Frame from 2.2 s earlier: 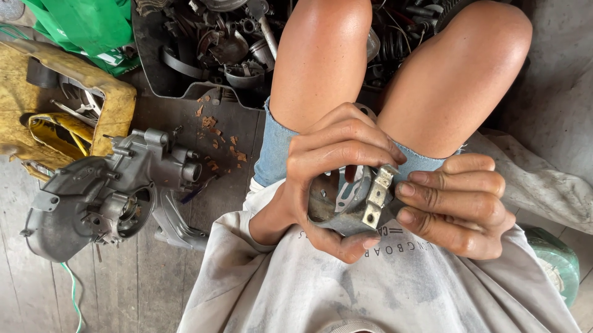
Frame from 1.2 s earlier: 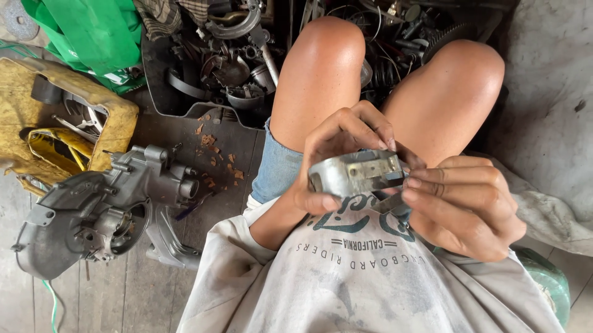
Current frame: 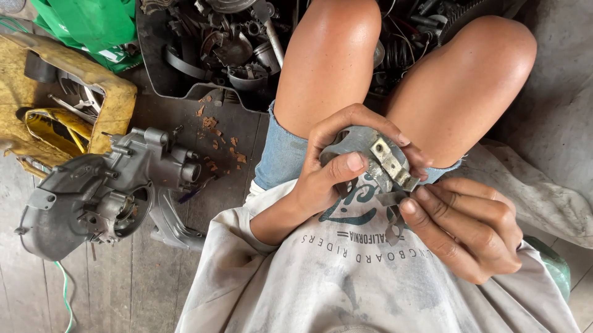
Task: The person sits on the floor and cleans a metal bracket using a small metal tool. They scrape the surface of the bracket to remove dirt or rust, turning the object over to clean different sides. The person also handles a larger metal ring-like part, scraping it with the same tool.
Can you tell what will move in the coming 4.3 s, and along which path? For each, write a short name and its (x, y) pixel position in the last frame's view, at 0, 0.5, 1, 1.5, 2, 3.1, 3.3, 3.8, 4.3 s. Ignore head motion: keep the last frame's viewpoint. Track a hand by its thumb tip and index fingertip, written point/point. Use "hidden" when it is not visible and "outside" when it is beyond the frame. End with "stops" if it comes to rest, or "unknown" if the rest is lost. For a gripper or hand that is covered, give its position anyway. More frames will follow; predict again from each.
curved metal bracket: (371, 162) (364, 192) (376, 199) (375, 198) (374, 199) (360, 195) (376, 201) (370, 205) (363, 200)
small flat gray scraping strip: (393, 198) (398, 210) (404, 219) (401, 217) (398, 214) (392, 205) (401, 210) (393, 214) (388, 207)
left hand: (363, 159)/(395, 142) (396, 217)/(371, 165) (385, 190)/(373, 190) (385, 196)/(382, 190) (373, 204)/(381, 187) (395, 203)/(379, 168) (378, 196)/(385, 186) (368, 204)/(371, 193) (389, 209)/(379, 179)
right hand: (402, 198)/(406, 211) (407, 207)/(413, 222) (406, 226)/(416, 231) (402, 219)/(408, 228) (394, 220)/(402, 232) (388, 199)/(401, 207) (404, 212)/(408, 222) (393, 216)/(396, 229) (386, 207)/(390, 218)

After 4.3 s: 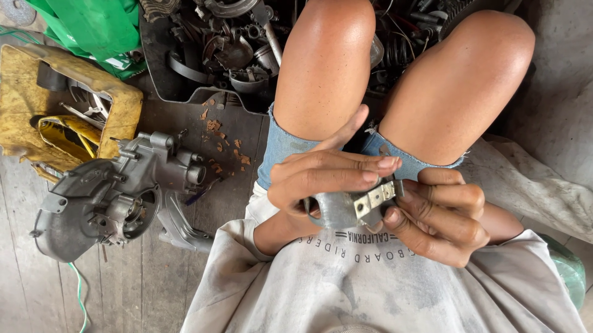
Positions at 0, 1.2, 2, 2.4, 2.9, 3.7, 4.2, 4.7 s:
curved metal bracket: (357, 203) (355, 209) (358, 209) (358, 211) (363, 224) (362, 225) (371, 230) (374, 212)
small flat gray scraping strip: (386, 209) (390, 207) (399, 213) (397, 218) (395, 227) (382, 233) (392, 253) (385, 248)
left hand: (384, 213)/(372, 182) (355, 216)/(362, 193) (330, 218)/(358, 190) (333, 227)/(355, 192) (365, 213)/(357, 214) (362, 222)/(363, 220) (380, 231)/(365, 240) (362, 223)/(356, 252)
right hand: (385, 209)/(388, 219) (390, 210)/(395, 222) (408, 218)/(410, 226) (406, 224)/(408, 233) (398, 230)/(406, 240) (394, 221)/(397, 234) (422, 240)/(416, 249) (407, 241)/(406, 244)

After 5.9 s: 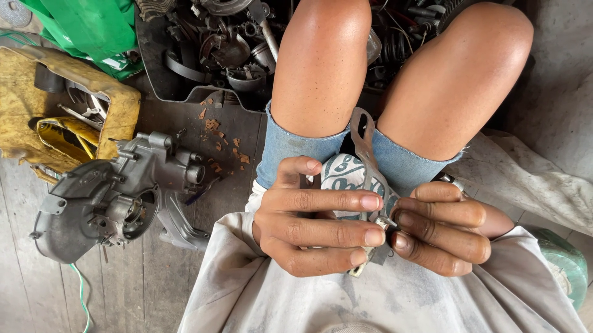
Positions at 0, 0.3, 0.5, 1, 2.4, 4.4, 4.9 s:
curved metal bracket: (376, 215) (377, 213) (376, 209) (369, 219) (354, 192) (358, 110) (358, 111)
small flat gray scraping strip: (383, 251) (383, 246) (382, 243) (377, 240) (390, 192) hidden hidden
left hand: (366, 238)/(361, 258) (380, 234)/(367, 258) (370, 231)/(364, 248) (364, 223)/(354, 232) (377, 191)/(372, 165) (372, 111)/(365, 97) (374, 113)/(367, 97)
right hand: (396, 233)/(400, 240) (398, 230)/(401, 235) (398, 226)/(401, 232) (395, 229)/(399, 236) (391, 187)/(398, 209) unknown

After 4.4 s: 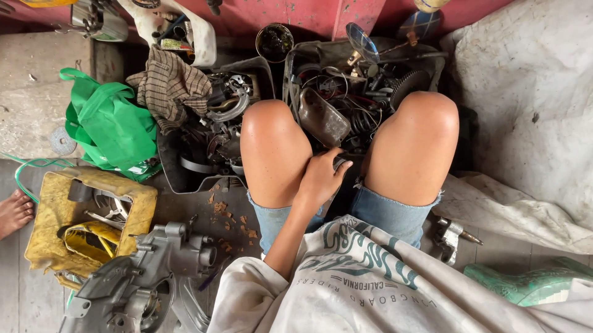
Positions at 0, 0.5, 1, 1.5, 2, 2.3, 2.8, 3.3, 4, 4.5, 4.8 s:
curved metal bracket: (339, 164) (339, 164) (322, 168) (330, 177) (336, 168) (350, 167) (361, 199) (342, 180) (346, 199) (335, 198) (334, 196)
small flat gray scraping strip: hidden hidden hidden (375, 193) (362, 184) (391, 168) (378, 189) (375, 184) (367, 216) (354, 213) (356, 207)
left hand: (350, 163)/(343, 154) (350, 163)/(344, 153) (328, 156)/(321, 140) (365, 198)/(309, 164) (368, 222)/(339, 213) (306, 194)/(285, 164) (365, 233)/(366, 212) (350, 214)/(350, 198) (360, 230)/(340, 225) (354, 226)/(333, 213) (353, 219)/(332, 214)

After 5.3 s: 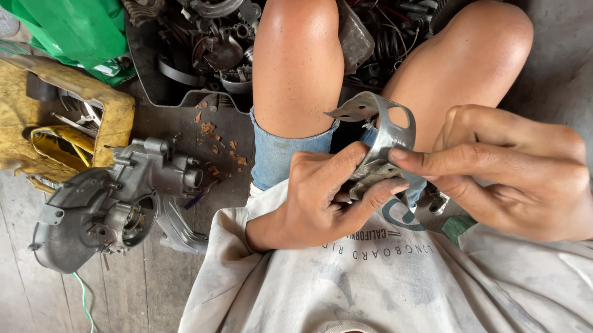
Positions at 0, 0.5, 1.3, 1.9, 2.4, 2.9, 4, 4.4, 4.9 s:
curved metal bracket: (380, 143) (379, 152) (371, 145) (375, 146) (370, 149) (367, 148) (354, 139) stops
small flat gray scraping strip: (397, 164) (393, 165) (392, 158) (401, 155) (389, 157) (390, 154) (374, 153) stops
left hand: (400, 187)/(376, 174) (400, 195)/(365, 192) (396, 177)/(376, 161) (390, 189)/(376, 173) (391, 189)/(371, 179) (390, 182)/(364, 179) (380, 179)/(362, 166) (385, 180)/(364, 169) (388, 174)/(365, 156)
right hand: (428, 170)/(406, 162) (426, 168)/(407, 164) (413, 170)/(412, 166) (411, 161)/(426, 165) (414, 170)/(422, 169) (414, 164)/(417, 164) (410, 131)/(380, 149) (406, 143)/(383, 152) (391, 145)/(387, 154)

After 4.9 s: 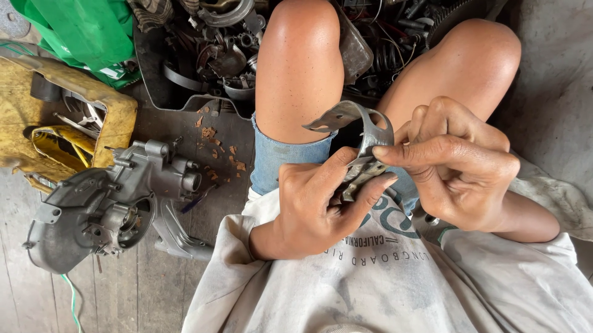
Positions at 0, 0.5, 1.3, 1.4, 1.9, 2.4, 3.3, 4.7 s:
curved metal bracket: (359, 146) (370, 146) (374, 153) (374, 153) (384, 154) (390, 153) (379, 147) (380, 161)
small flat gray scraping strip: (376, 160) (383, 156) (383, 172) (384, 171) (393, 159) (397, 161) (386, 156) (429, 159)
left hand: (389, 178)/(366, 160) (397, 185)/(377, 168) (396, 195)/(376, 176) (396, 193)/(377, 172) (405, 193)/(392, 164) (408, 195)/(401, 142) (399, 190)/(386, 174) (397, 205)/(383, 182)
right hand: (391, 151)/(388, 158) (409, 142)/(398, 156) (405, 161)/(395, 170) (404, 160)/(395, 169) (416, 163)/(425, 164) (421, 160)/(428, 164) (409, 163)/(420, 164) (470, 175)/(480, 163)

